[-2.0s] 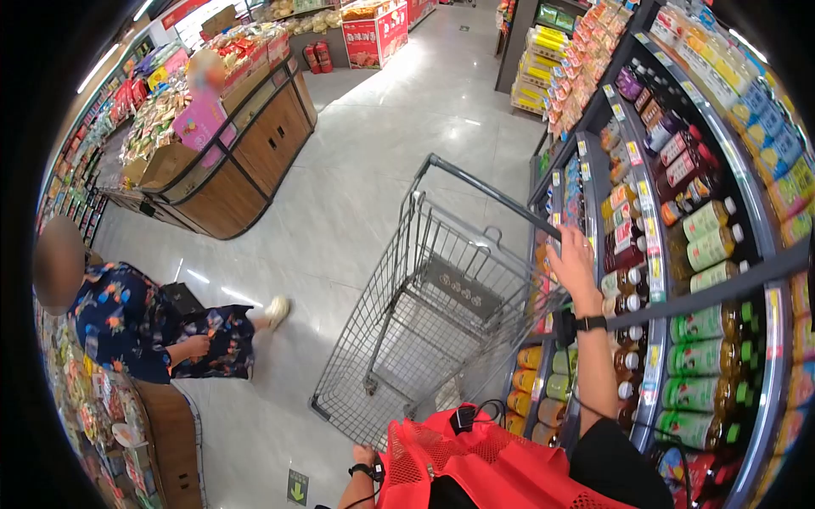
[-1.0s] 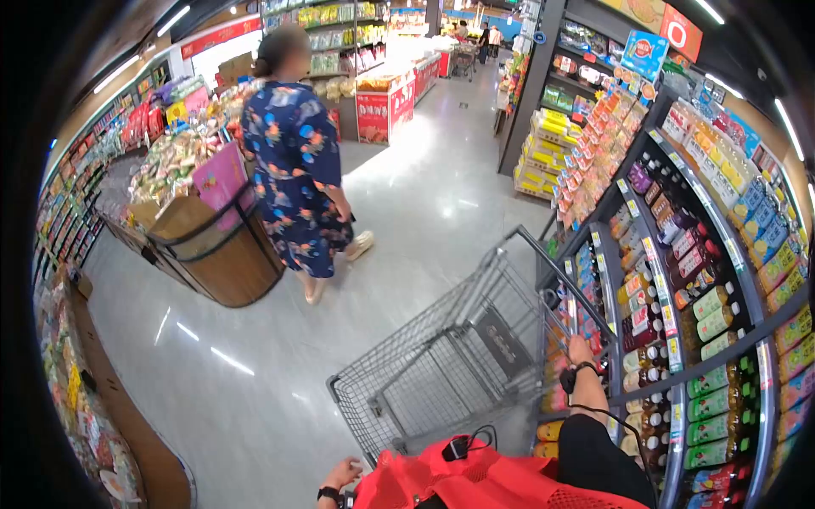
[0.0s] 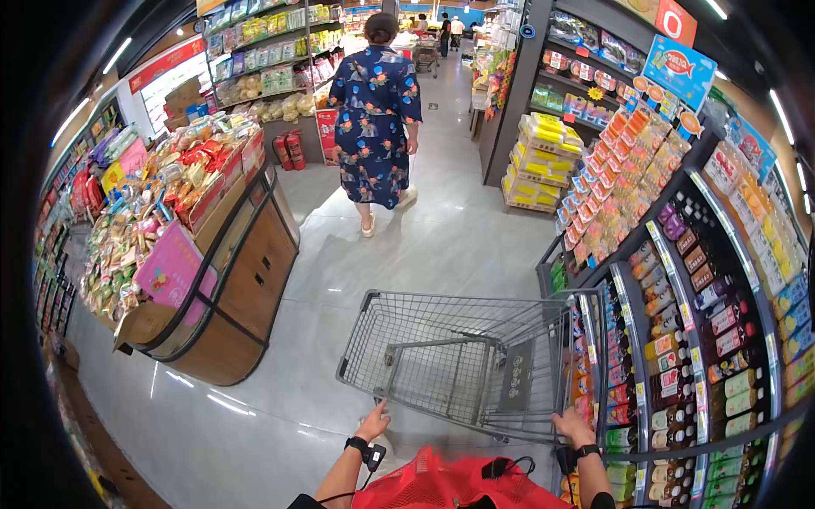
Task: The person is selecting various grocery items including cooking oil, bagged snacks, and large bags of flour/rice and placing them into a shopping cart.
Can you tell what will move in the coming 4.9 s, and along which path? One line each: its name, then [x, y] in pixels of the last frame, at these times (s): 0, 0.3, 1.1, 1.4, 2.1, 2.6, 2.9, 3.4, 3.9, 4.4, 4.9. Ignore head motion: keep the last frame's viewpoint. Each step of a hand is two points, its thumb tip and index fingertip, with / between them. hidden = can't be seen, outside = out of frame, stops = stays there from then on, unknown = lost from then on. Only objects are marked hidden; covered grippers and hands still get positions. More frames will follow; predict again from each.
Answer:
gray wire shopping cart: [471, 363] [467, 320] [469, 214] [456, 171] [473, 136] [494, 120] [504, 113] [532, 111] [571, 118] [609, 128] [638, 141]
left hand: [388, 418]/[383, 401] [368, 378]/[373, 376] [378, 231]/[384, 237] [385, 194]/[390, 199] [423, 119]/[427, 119] [452, 117]/[449, 117] [463, 113]/[460, 113] [497, 105]/[496, 105] [540, 108]/[541, 107] [578, 117]/[579, 118] [611, 128]/[611, 128]
right hand: [562, 411]/[575, 412] [581, 374]/[598, 370] [493, 277]/[500, 279] [448, 211]/[454, 219] [472, 151]/[481, 161] [487, 153]/[486, 156] [493, 137]/[493, 143] [517, 130]/[518, 134] [553, 133]/[554, 139] [592, 137]/[592, 142] [626, 152]/[624, 154]

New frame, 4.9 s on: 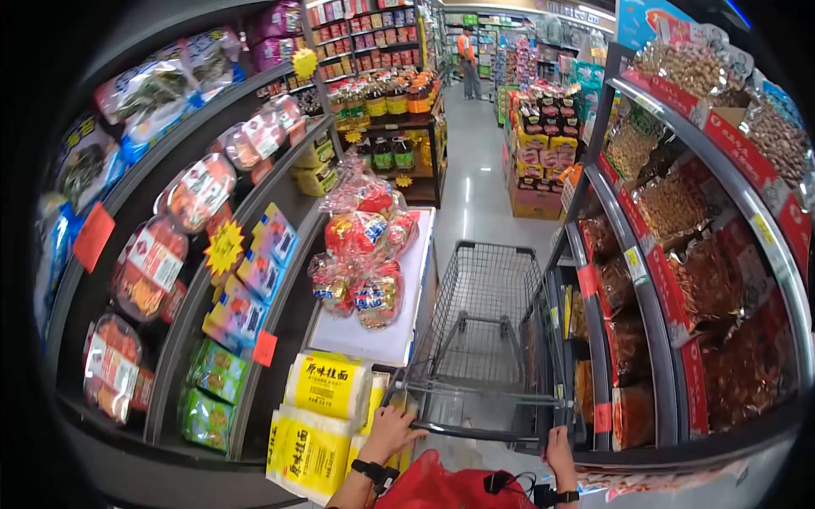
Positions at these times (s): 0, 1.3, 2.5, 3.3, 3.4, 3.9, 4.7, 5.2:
gray wire shopping cart: [484, 337] [476, 132] [464, 116] [421, 106] [420, 107] [425, 96] [419, 77] [400, 115]
orange-capped oil jug with orange label: [418, 99] [418, 99] [418, 99] [418, 99] [418, 99] [439, 101] [415, 117] [397, 163]
left hand: [430, 435]/[413, 421] [471, 193]/[462, 193] [492, 151]/[492, 155] [440, 147]/[437, 147] [437, 148]/[433, 149] [449, 119]/[448, 124] [420, 103]/[416, 109] [420, 139]/[417, 142]
right hand: [553, 431]/[553, 434] [538, 194]/[538, 195] [513, 144]/[517, 135] [451, 130]/[453, 131] [453, 122]/[451, 125] [442, 87]/[444, 87] [419, 77]/[417, 77] [398, 136]/[397, 138]

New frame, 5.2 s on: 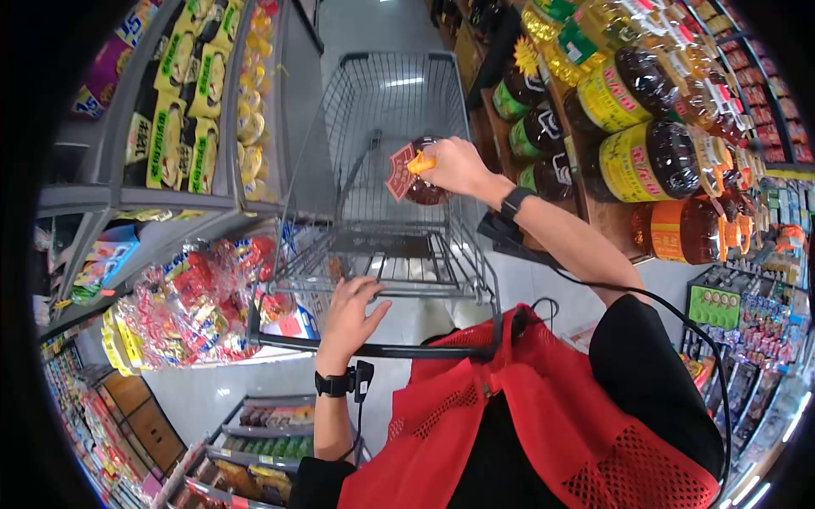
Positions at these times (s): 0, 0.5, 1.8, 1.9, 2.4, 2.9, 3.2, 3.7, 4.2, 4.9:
gray wire shopping cart: [376, 204] [408, 176] [386, 199] stops
orange-capped oil jug with orange label: [424, 174] [437, 202] [433, 214] stops
dark oil jug with yellow label: [643, 163] [643, 163] [652, 203] [663, 217] [565, 170] [347, 198] [373, 208] [375, 189] [371, 211] [371, 211]
orange-capped oil jug with orange label: [681, 230] [681, 230] [681, 230] [681, 230] [681, 230] [681, 230] [681, 230] [681, 230] [678, 206] [675, 256]
left hand: [385, 303]/[381, 285] [402, 282]/[396, 275] [706, 272]/[695, 204] [734, 296]/[729, 221] [619, 306]/[559, 235] [355, 250]/[326, 231] [337, 237]/[336, 217] [403, 219]/[399, 211] [708, 265]/[705, 251] [706, 335]/[718, 280]
right hand: [423, 172]/[428, 164] [441, 218]/[446, 213] [781, 239]/[775, 244] [787, 253]/[780, 257] [777, 366]/[759, 331] [314, 223]/[329, 223] [339, 226]/[339, 225] [458, 218]/[445, 202] [747, 242]/[752, 242] [773, 316]/[769, 314]

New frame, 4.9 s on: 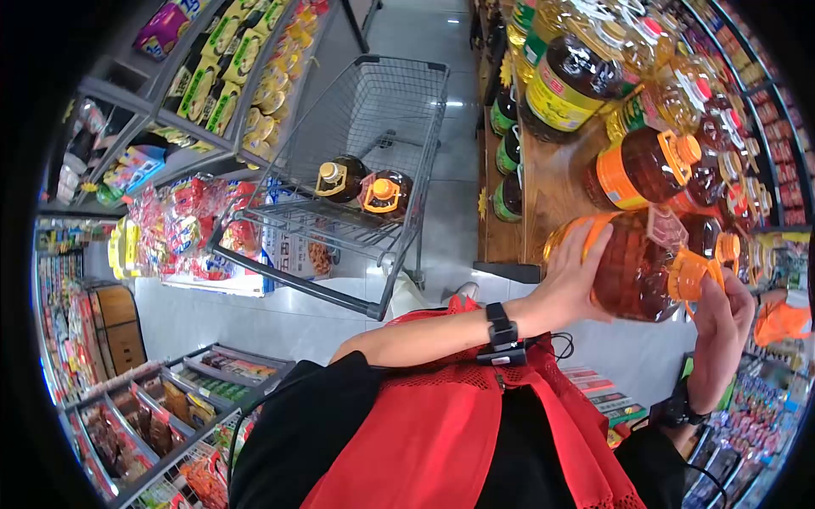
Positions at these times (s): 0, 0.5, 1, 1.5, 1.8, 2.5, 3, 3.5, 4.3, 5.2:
gray wire shopping cart: [357, 172] [357, 172] [357, 172] [357, 172] [357, 172] [387, 127] [393, 122] [387, 139] [387, 139] [389, 116]
orange-capped oil jug with orange label: [624, 265] [483, 173] [401, 145] [401, 143] [435, 113] stops
dark oil jug with yellow label: [570, 83] [570, 83] [570, 83] [570, 83] [570, 83] [567, 62] [574, 78] [568, 94] [394, 66] [431, 15]
left hand: [605, 320]/[604, 226] [385, 233]/[325, 155] [355, 148]/[344, 132] [327, 127]/[335, 121] [299, 193]/[301, 183] [309, 172]/[316, 156] [337, 138]/[344, 130] [432, 97]/[426, 80] [296, 85]/[304, 73] [281, 123]/[277, 132]
right hand: [711, 278]/[704, 278] [329, 142]/[346, 143] [351, 120]/[356, 126] [371, 136]/[371, 133] [427, 148]/[429, 139] [557, 7]/outside [566, 9]/[578, 22] outside [359, 17]/[383, 20] [433, 94]/[456, 71]

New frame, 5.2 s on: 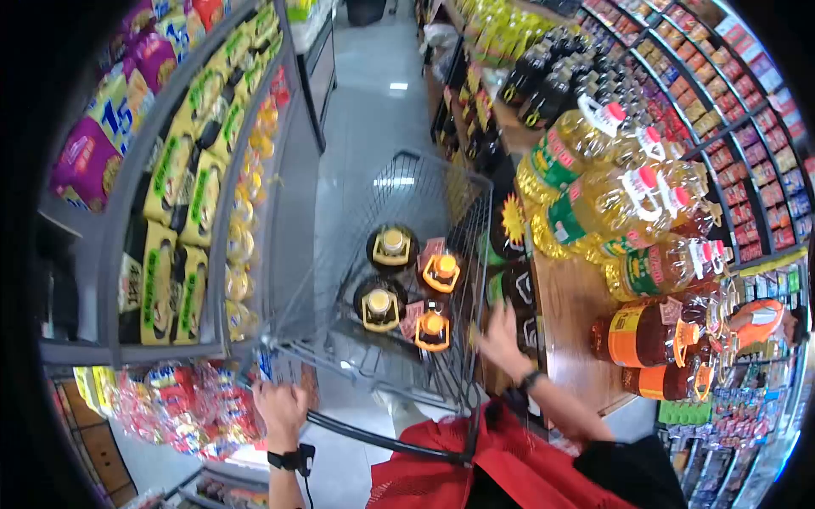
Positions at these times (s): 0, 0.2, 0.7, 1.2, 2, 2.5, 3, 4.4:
gray wire shopping cart: [388, 293] [395, 278] [403, 212] [395, 154] [406, 100] [421, 97] [425, 87] [421, 97]
left hand: [296, 389]/[290, 394] [292, 378]/[286, 384] [312, 269]/[306, 279] [317, 145]/[306, 159] [354, 75]/[344, 89] [379, 47]/[376, 48] [379, 51]/[379, 60] [363, 17]/[361, 27]
right hand: [474, 327]/[501, 295] [465, 362]/[476, 344] [489, 268]/[492, 262] [462, 183]/[480, 177] [453, 97]/[457, 102] [465, 73]/[468, 80] [467, 62]/[467, 62] [396, 57]/[400, 57]

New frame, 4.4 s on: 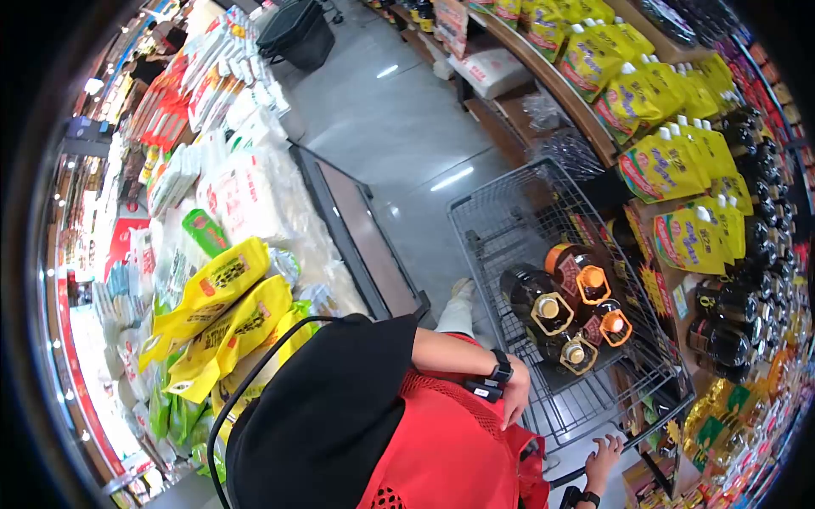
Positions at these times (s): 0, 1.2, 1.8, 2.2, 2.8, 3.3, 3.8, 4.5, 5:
gray wire shopping cart: [567, 312] [608, 265] stops
yellow spouted seasoning pouch: [662, 168] [662, 168] [661, 99] [656, 139] [623, 197] [536, 248] [536, 248] [536, 248] hidden
yellow spouted seasoning pouch: [690, 239] [690, 239] [685, 171] [634, 206] [569, 224] [540, 220] [540, 220] [540, 220] hidden
yellow spouted seasoning pouch: [688, 158] [688, 158] [688, 158] [688, 158] [688, 158] [693, 79] [673, 58] [610, 136] [576, 17]
yellow spouted seasoning pouch: [717, 229] [717, 229] [717, 229] [717, 229] [717, 229] [712, 146] [699, 116] [607, 165] [561, 19]
left hand: [499, 430]/[499, 430] [516, 166]/[511, 169] [665, 47]/[666, 51] [666, 52]/[673, 57] [679, 150]/[679, 152] [689, 43]/[701, 43] [678, 34]/[680, 35] [601, 128]/[599, 128] outside
right hand: [595, 456]/[595, 443] [636, 302]/[636, 302] [707, 117]/[713, 121] [677, 126]/[681, 137] [639, 183]/[637, 189] [728, 107]/[744, 92] [712, 84]/[719, 88] [615, 165]/[619, 174] [612, 17]/[628, 17]

